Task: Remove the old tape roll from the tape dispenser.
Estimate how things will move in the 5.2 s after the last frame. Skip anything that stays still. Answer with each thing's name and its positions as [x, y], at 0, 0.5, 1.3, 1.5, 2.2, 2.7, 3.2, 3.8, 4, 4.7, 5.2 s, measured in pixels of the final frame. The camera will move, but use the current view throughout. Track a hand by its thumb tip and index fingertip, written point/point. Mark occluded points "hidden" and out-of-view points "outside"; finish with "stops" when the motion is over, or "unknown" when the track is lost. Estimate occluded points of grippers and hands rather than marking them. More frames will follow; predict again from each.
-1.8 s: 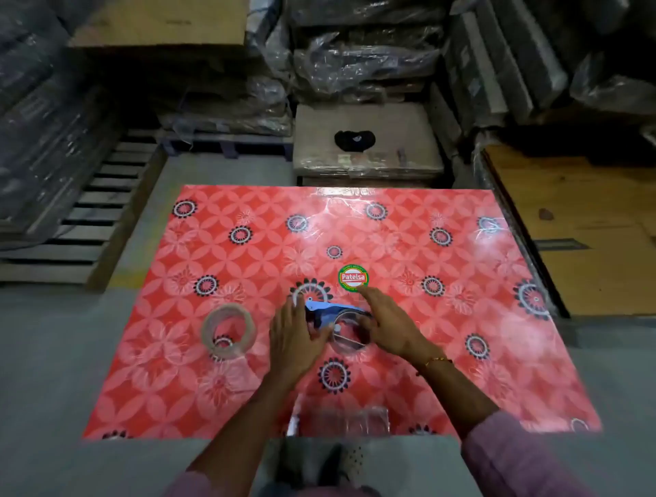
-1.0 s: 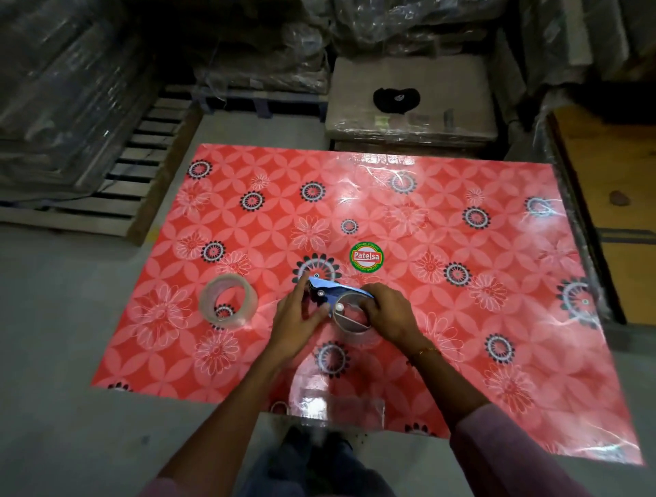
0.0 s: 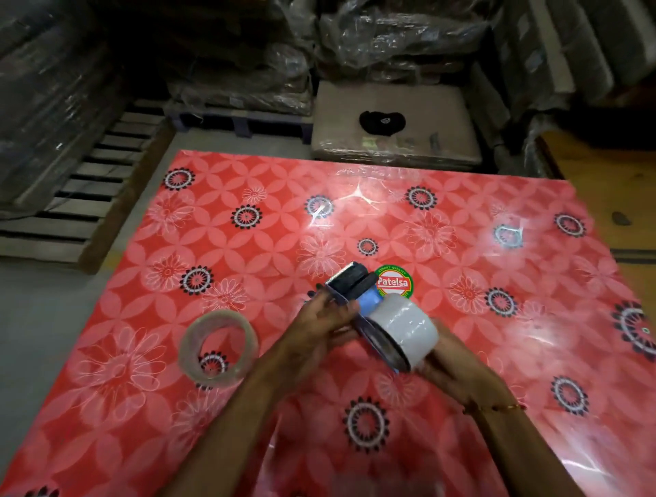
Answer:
blue tape dispenser: [369, 302] [373, 327] [378, 392] [375, 416] [367, 397] [356, 383] [358, 366] [355, 371] [361, 370] [350, 427] [350, 427]
thin, nearly empty tape roll: [398, 333] [401, 356] [379, 454] [389, 480] [397, 451] [388, 452] [382, 446] [392, 452] [417, 465] outside outside
left hand: [364, 306]/[363, 282] [354, 336]/[349, 303] [389, 458]/[368, 396] [387, 482]/[363, 420] [350, 392]/[346, 364] [348, 385]/[325, 376] [352, 380]/[342, 334] [349, 379]/[344, 359] [346, 375]/[342, 350] [381, 487]/[382, 433] [372, 492]/[378, 432]
right hand: [394, 338]/[382, 333] [401, 317]/[398, 327] [409, 385]/[407, 402] [407, 402]/[407, 408] [435, 389]/[419, 374] [380, 418]/[411, 366] [374, 421]/[407, 357] [383, 418]/[426, 355] [424, 428]/[450, 363] [439, 485]/[441, 417] [374, 492]/[420, 438]

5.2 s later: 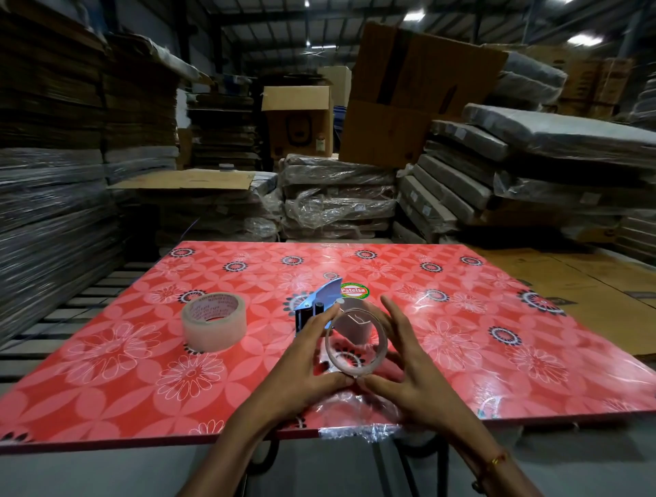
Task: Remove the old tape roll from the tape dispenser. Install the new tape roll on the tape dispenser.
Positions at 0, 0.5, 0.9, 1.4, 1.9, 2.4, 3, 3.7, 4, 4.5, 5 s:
thin, nearly empty tape roll: [356, 342] [337, 333] [347, 343] [392, 333] [469, 334] [459, 340] stops
full clear tape roll: [214, 321] [214, 321] [214, 321] [214, 321] [214, 321] [214, 321] [214, 321] [219, 316] [235, 318] [321, 329] [336, 331]
left hand: [356, 377]/[348, 302] [360, 374]/[326, 318] [362, 376]/[337, 321] [326, 339]/[328, 330] [326, 341]/[332, 339] [325, 341]/[332, 341] [283, 322]/[291, 320] [245, 325]/[183, 281] [256, 323]/[197, 282] [349, 365]/[289, 281] [357, 366]/[302, 272]
right hand: [358, 381]/[377, 296] [355, 373]/[377, 302] [352, 381]/[366, 310] [386, 362]/[405, 304] [454, 351]/[480, 321] [412, 326]/[418, 311] [325, 336]/[323, 352] [322, 335]/[319, 350] [321, 337]/[316, 349] [336, 330]/[326, 299] [335, 357]/[338, 304]

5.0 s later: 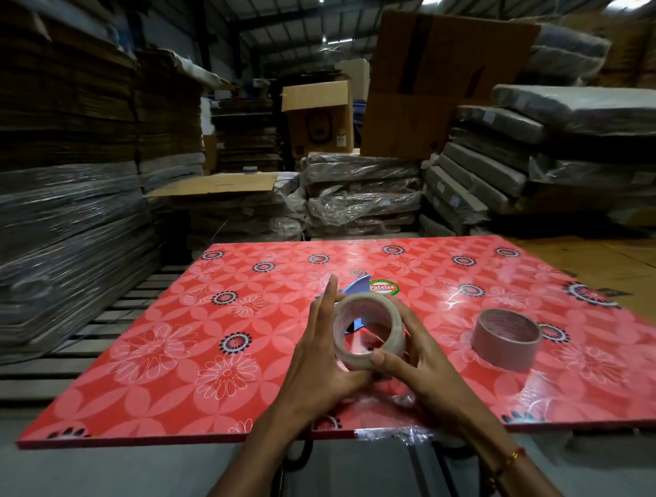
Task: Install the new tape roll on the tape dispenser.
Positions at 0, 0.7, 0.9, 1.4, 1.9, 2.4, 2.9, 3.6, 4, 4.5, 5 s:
full clear tape roll: [368, 331] [361, 335] [355, 337] [357, 342] [350, 340] [350, 340] [361, 334] [368, 331] [362, 332] [359, 331] [359, 344]
left hand: [391, 366]/[331, 271] [369, 354]/[301, 276] [362, 345]/[302, 277] [372, 355]/[316, 278] [367, 340]/[312, 284] [361, 345]/[312, 284] [361, 344]/[349, 320] [344, 335]/[347, 334] [318, 321]/[341, 323] [377, 348]/[347, 298] [376, 364]/[350, 303]
right hand: [368, 357]/[369, 303] [381, 345]/[378, 310] [384, 338]/[373, 315] [393, 343]/[383, 320] [373, 356]/[378, 334] [364, 360]/[373, 328] [366, 360]/[377, 311] [369, 355]/[381, 310] [384, 349]/[374, 313] [363, 368]/[376, 307] [366, 376]/[377, 326]

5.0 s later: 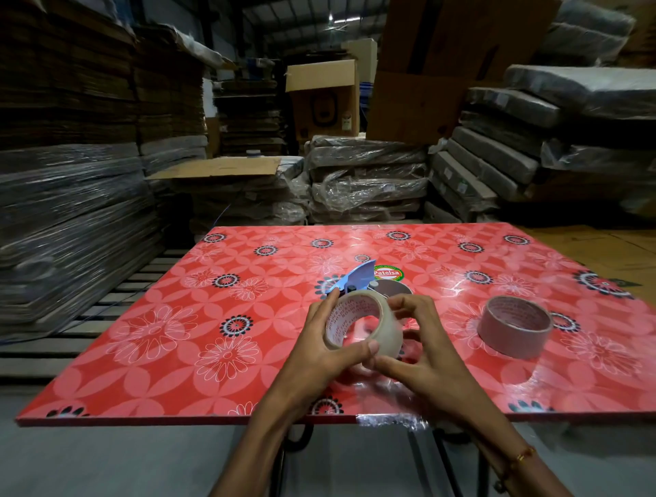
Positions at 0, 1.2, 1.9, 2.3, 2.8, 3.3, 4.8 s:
full clear tape roll: [363, 329] [359, 334] [347, 349] [351, 351] [355, 348] [360, 341] [355, 336]
left hand: [380, 350]/[354, 287] [382, 358]/[348, 277] [366, 386]/[352, 280] [358, 391]/[361, 283] [354, 380]/[358, 287] [348, 361]/[360, 288] [351, 354]/[360, 329]
right hand: [369, 361]/[381, 310] [363, 369]/[379, 320] [364, 376]/[369, 324] [364, 381]/[378, 332] [376, 348]/[387, 328] [387, 322]/[374, 299] [373, 348]/[369, 339]

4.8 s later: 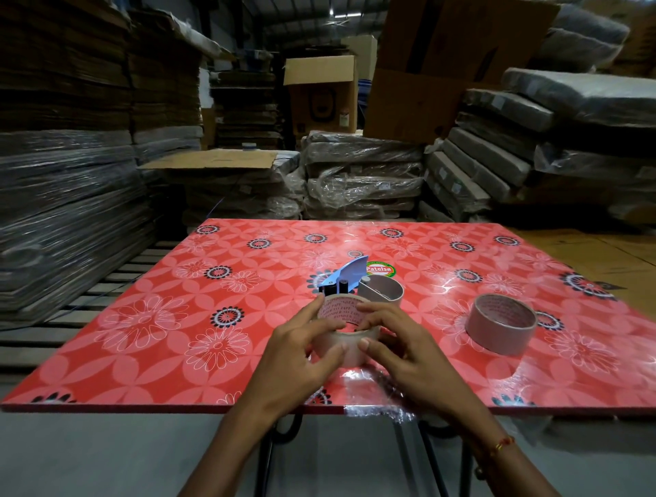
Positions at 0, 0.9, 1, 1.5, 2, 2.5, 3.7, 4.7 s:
full clear tape roll: [345, 329] [349, 329] [349, 328] [351, 326] [352, 323] [355, 320] [356, 319] [363, 310]
left hand: [340, 346]/[350, 323] [339, 336]/[350, 316] [332, 333]/[348, 313] [341, 325]/[344, 291] [335, 320]/[352, 299] [337, 322]/[336, 328] [328, 322]/[331, 332] [360, 308]/[350, 299]
right hand: [362, 341]/[358, 333] [365, 339]/[362, 331] [366, 339]/[364, 331] [367, 333]/[366, 328] [371, 331]/[369, 325] [369, 332]/[368, 326] [369, 330]/[370, 325] [384, 314]/[381, 322]

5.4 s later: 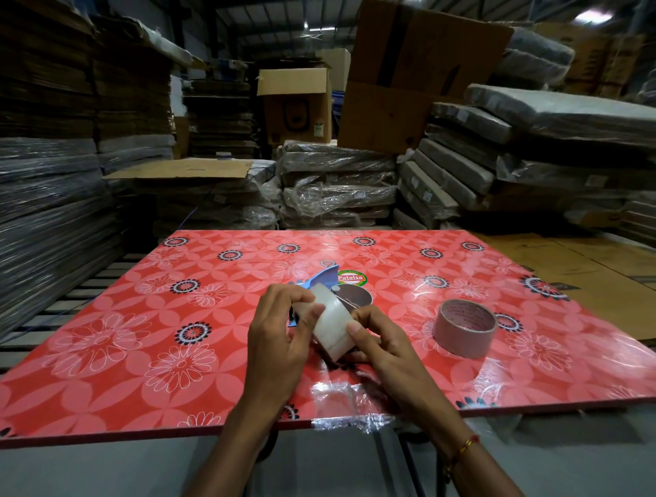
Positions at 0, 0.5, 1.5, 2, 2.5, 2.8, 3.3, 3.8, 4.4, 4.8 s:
blue tape dispenser: [328, 283] [328, 283] [328, 283] [328, 283] [328, 283] [328, 283] [328, 283] [320, 294] [318, 333] [319, 334]
full clear tape roll: [330, 322] [326, 324] [321, 328] [324, 330] [327, 332] [330, 332] [331, 340] [362, 284] [363, 292] [360, 299]
left hand: [318, 302]/[313, 303] [306, 300]/[306, 309] [299, 310]/[302, 315] [293, 312]/[297, 314] [283, 311]/[289, 315] [282, 312]/[288, 313] [277, 327]/[286, 333] [318, 266]/[321, 276] [313, 273]/[314, 284] [309, 285]/[311, 290]
right hand: [349, 326]/[348, 334] [346, 326]/[345, 333] [339, 332]/[338, 332] [344, 333]/[341, 332] [347, 332]/[344, 330] [333, 340]/[348, 337] [341, 352]/[353, 341] [362, 293]/[379, 290] [368, 304]/[382, 298] [362, 309]/[379, 305]

